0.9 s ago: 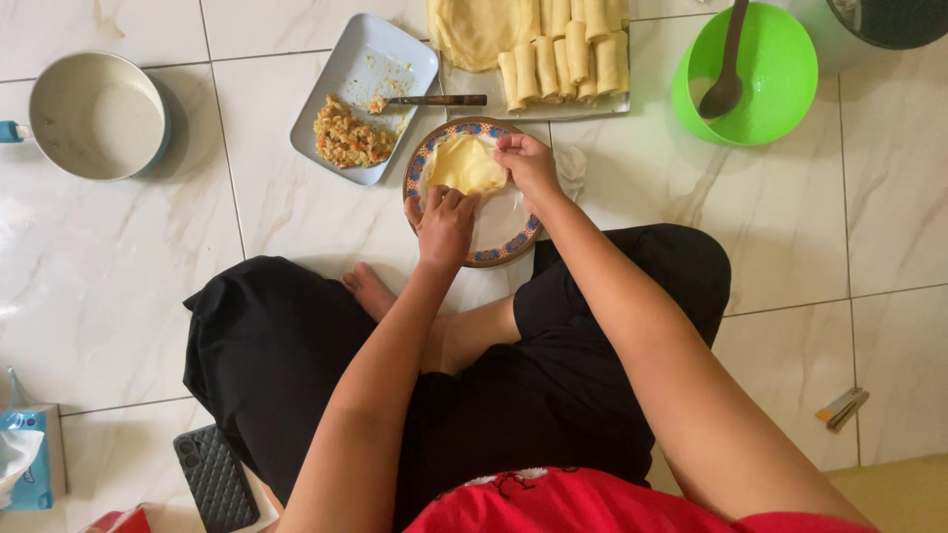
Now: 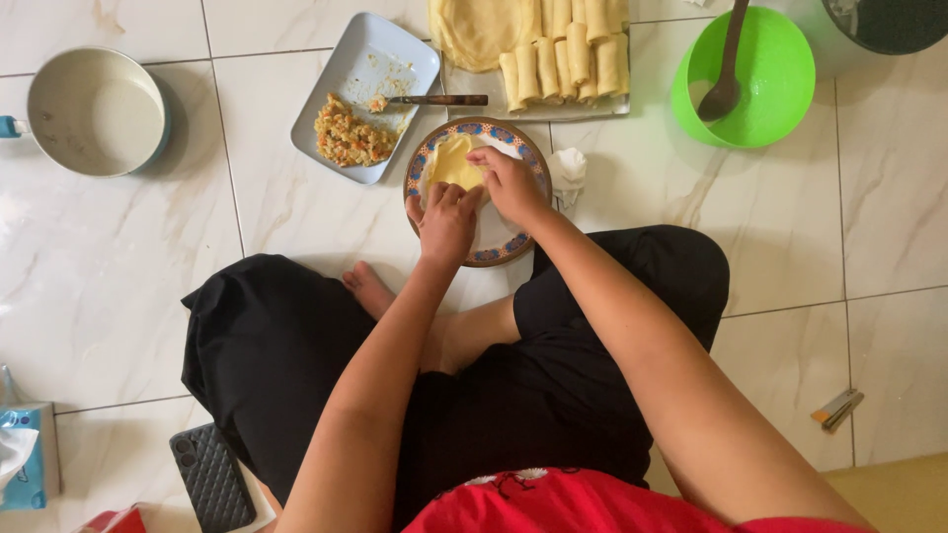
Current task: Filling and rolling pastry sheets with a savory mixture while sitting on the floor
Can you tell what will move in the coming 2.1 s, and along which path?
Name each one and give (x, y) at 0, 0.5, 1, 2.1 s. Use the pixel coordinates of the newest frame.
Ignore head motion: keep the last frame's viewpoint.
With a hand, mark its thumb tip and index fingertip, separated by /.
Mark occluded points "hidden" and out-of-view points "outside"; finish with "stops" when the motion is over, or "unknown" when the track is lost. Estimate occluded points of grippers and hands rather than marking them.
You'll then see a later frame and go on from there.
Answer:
left hand: (470, 202)/(479, 193) (470, 201)/(476, 185) (469, 205)/(470, 192) (428, 197)/(420, 186)
right hand: (483, 171)/(465, 156) (476, 179)/(458, 152) (488, 166)/(471, 145) (466, 218)/(469, 192)

